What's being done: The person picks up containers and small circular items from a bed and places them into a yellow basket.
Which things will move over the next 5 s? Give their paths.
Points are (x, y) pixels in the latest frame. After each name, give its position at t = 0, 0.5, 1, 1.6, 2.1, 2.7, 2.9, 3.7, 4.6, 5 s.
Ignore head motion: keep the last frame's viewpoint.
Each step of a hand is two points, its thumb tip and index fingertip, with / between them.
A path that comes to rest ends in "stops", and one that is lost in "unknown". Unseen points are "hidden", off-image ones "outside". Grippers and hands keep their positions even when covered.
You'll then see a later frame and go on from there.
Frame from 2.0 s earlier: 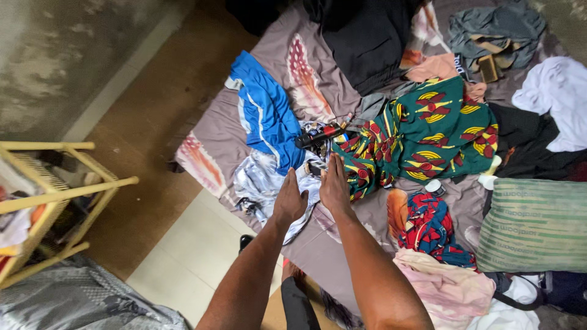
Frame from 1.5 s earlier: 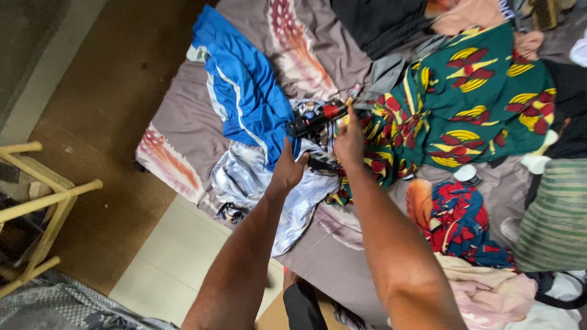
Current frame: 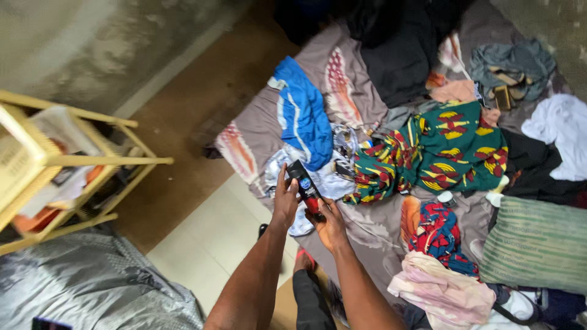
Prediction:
black and red deodorant spray can: (305, 188) (246, 236) (175, 298) (97, 328) (52, 282) (0, 255) outside outside outside outside
left hand: (296, 180)/(285, 165) (223, 250)/(228, 234) outside/(145, 318) outside outside outside outside outside outside outside
right hand: (322, 202)/(319, 199) (236, 279)/(239, 268) outside outside outside outside outside outside outside outside

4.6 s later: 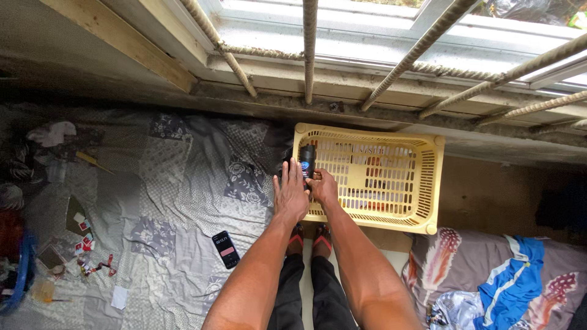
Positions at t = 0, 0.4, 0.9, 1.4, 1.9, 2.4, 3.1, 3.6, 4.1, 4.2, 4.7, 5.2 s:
left hand: (306, 190)/(296, 162) (307, 191)/(296, 162) (309, 194)/(297, 164) (317, 202)/(305, 169) (342, 231)/(339, 193) (380, 282)/(394, 245) outside outside outside outside outside outside
right hand: (308, 181)/(315, 171) (309, 171)/(318, 162) (312, 172)/(324, 163) (335, 189)/(355, 169) (372, 230)/(399, 211) (403, 288)/(439, 283) outside outside outside outside outside outside

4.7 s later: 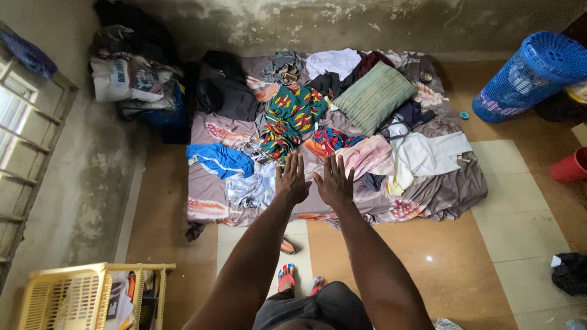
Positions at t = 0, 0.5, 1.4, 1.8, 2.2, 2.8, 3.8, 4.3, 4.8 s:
small blue roll-on deodorant: hidden hidden hidden hidden hidden hidden (300, 138) (304, 146) (309, 149)
left hand: (311, 183)/(298, 154) (320, 167)/(307, 140) (312, 157)/(299, 136) (303, 140)/(289, 122) (302, 129)/(288, 115) (303, 136)/(292, 125) (301, 152)/(293, 142) (298, 156)/(290, 152) (299, 146)/(300, 145)
right hand: (314, 175)/(328, 157) (324, 159)/(337, 142) (316, 140)/(325, 125) (310, 132)/(316, 117) (307, 123)/(312, 110) (306, 127)/(310, 117) (298, 140)/(302, 133) (307, 147)/(307, 150) (317, 147)/(316, 154)

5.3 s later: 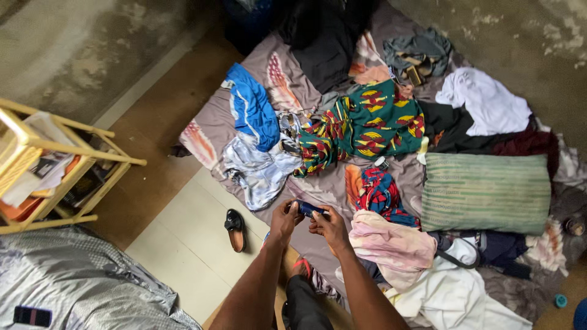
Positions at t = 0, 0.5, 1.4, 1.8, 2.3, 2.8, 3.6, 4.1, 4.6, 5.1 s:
small blue roll-on deodorant: (309, 210) (267, 243) (142, 318) outside (55, 306) (21, 290) outside outside outside outside
left hand: (295, 203)/(298, 200) (252, 239)/(257, 234) (132, 320)/(140, 304) outside/(104, 326) (65, 315)/(67, 303) (32, 297)/(31, 284) outside outside outside outside
right hand: (316, 213)/(316, 207) (275, 244)/(275, 246) outside/(155, 329) outside (62, 325)/(68, 312) (26, 300)/(31, 291) outside outside outside outside

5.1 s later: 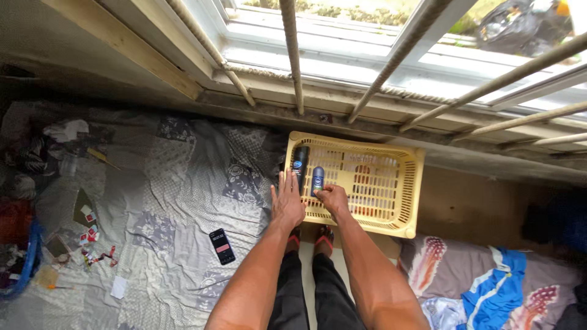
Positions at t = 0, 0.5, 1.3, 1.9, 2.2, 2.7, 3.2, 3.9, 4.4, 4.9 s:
small blue roll-on deodorant: (317, 181) (316, 182) (319, 180) (314, 178) (317, 179) (311, 178) (313, 182) (311, 180) (318, 180) (356, 182)
left hand: (307, 203)/(292, 172) (303, 200)/(291, 170) (306, 202)/(295, 172) (305, 202)/(296, 171) (306, 201)/(296, 171) (308, 203)/(299, 172) (307, 205)/(295, 174) (305, 208)/(294, 177) (309, 211)/(301, 178) (321, 221)/(316, 183)
right hand: (314, 192)/(317, 193) (312, 193)/(323, 189) (312, 189)/(326, 180) (308, 189)/(321, 177) (311, 188)/(325, 176) (311, 188)/(318, 179) (314, 190)/(321, 180) (312, 188)/(321, 177) (320, 194)/(325, 181) (331, 209)/(351, 191)

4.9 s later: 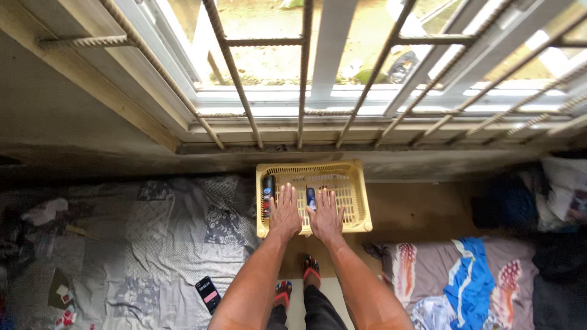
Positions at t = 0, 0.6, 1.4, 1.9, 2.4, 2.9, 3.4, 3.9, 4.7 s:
left hand: (302, 217)/(292, 187) (307, 224)/(311, 193) (365, 299)/(379, 264) outside outside outside outside outside outside
right hand: (308, 207)/(321, 190) (321, 219)/(340, 206) (378, 299)/(405, 295) outside outside outside outside outside outside

